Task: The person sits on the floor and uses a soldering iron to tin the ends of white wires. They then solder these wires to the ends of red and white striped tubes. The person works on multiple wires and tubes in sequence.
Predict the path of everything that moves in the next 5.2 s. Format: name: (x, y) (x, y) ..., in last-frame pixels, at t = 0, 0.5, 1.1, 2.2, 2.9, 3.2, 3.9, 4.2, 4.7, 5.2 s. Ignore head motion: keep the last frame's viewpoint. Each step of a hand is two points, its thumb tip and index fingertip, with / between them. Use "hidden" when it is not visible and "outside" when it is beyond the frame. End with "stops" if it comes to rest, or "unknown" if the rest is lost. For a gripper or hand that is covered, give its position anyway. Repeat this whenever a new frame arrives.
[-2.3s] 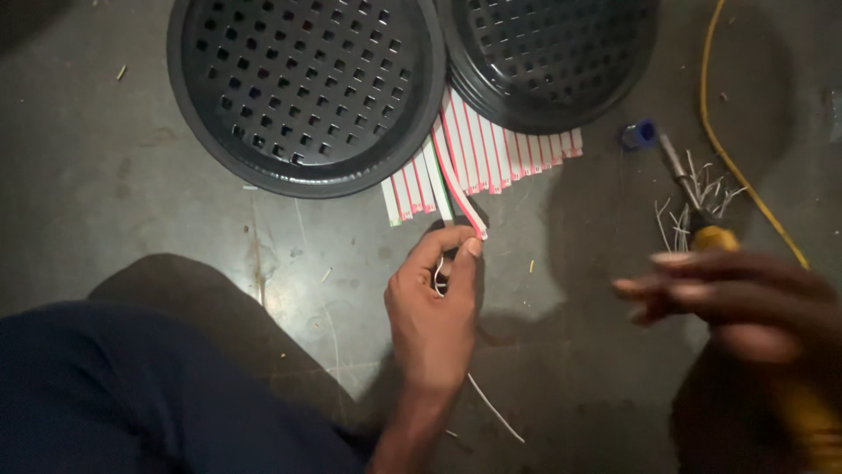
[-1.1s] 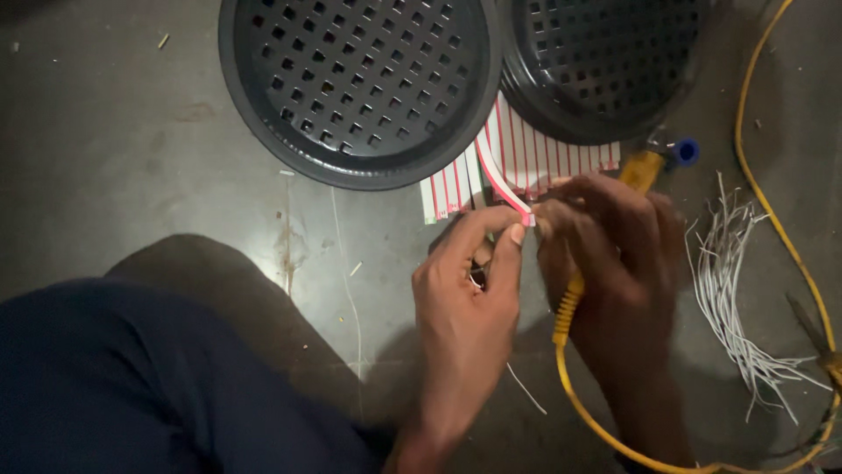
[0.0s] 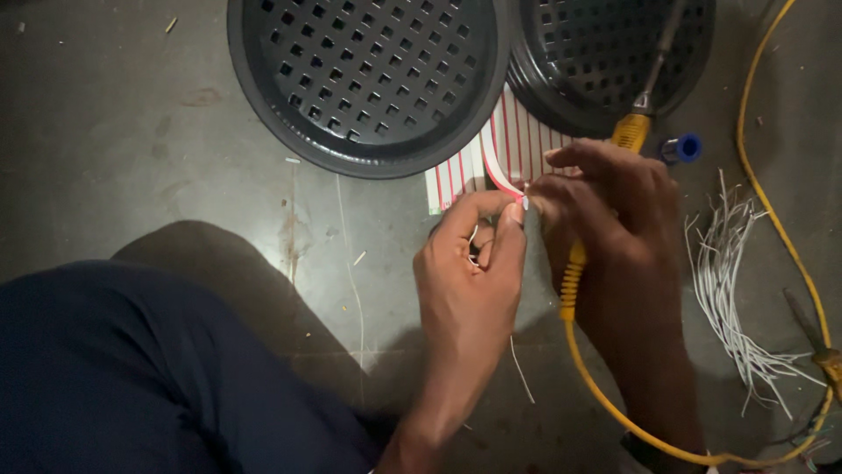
yellow soldering iron: (630, 134) (620, 130) (612, 119) (615, 122) (609, 119) (596, 188) (680, 227) (703, 243) (753, 226) (694, 244)
red and white striped tube: (492, 161) (493, 157) (492, 152) (494, 153) (491, 152) (501, 175) (515, 207) stops
white wire: (510, 316) (515, 309) (515, 306) (516, 306) (515, 301) (522, 332) (503, 337) (500, 336) (481, 353) (462, 353)
left hand: (513, 209)/(520, 214) (511, 213)/(519, 216) (512, 204)/(520, 207) (516, 203)/(524, 210) (512, 208)/(520, 213) (505, 245)/(507, 254) (503, 273)/(482, 249) (505, 273)/(506, 263) (477, 256)/(481, 254) (462, 250)/(454, 237)
right hand: (542, 212)/(544, 184) (538, 209)/(543, 183) (537, 209)/(545, 176) (538, 203)/(543, 179) (540, 206)/(542, 179) (537, 266)/(522, 226) (585, 277)/(592, 239) (661, 293)/(678, 250) (779, 280)/(789, 223) (826, 246)/(766, 242)

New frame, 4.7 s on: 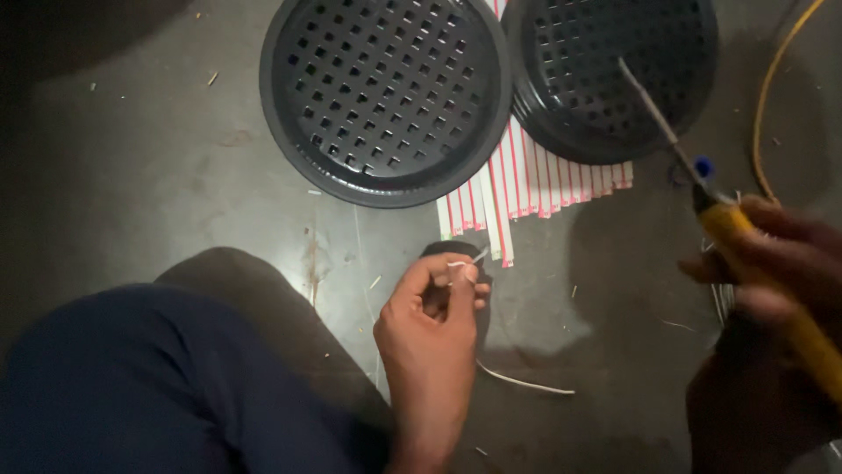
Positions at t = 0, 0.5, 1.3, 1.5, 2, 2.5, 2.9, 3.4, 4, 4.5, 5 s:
yellow soldering iron: (721, 221) (665, 242) (634, 260) (616, 254) (745, 236) (731, 274) (703, 259) (703, 240) (705, 251) (731, 279) (738, 289)
white wire: (478, 361) (457, 361) (452, 362) (454, 361) (454, 360) (461, 361) (459, 357) (457, 357) (455, 356) (457, 353) (463, 351)
left hand: (466, 269)/(471, 267) (452, 264)/(443, 253) (448, 258)/(438, 257) (450, 256)/(438, 257) (453, 256)/(441, 256) stops
right hand: (748, 270)/(755, 216) (779, 234)/(730, 235) (745, 254)/(696, 236) (734, 250)/(675, 226) (800, 264)/(777, 238) (804, 260)/(749, 273) (770, 232)/(720, 250) (768, 242)/(712, 236) (764, 219)/(720, 236) (778, 249)/(736, 270) (786, 255)/(758, 268)

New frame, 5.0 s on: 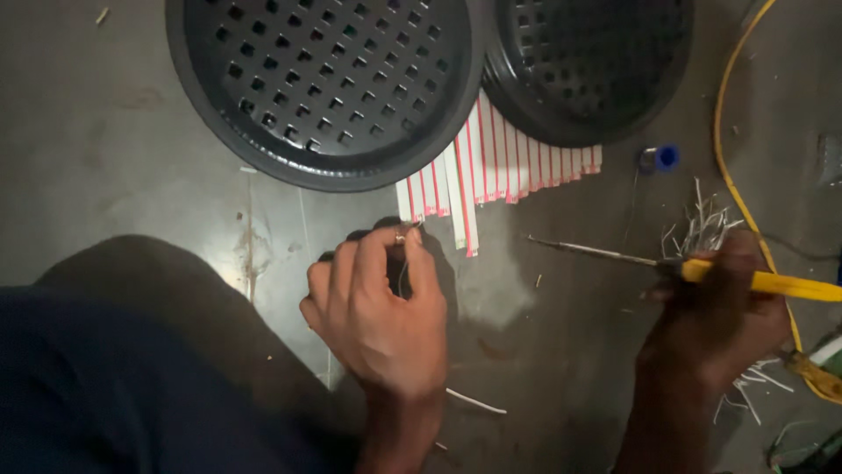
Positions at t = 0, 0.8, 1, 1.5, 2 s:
yellow soldering iron: (695, 271) (714, 274) stops
left hand: (413, 241)/(402, 239) (410, 241)/(401, 238) (413, 238)/(402, 237) (516, 282)/(532, 240) (522, 278)/(527, 253)
right hand: (745, 239)/(715, 250) (769, 238)/(720, 270) (755, 245)/(717, 268) (775, 240)/(724, 271) (763, 235)/(716, 263)

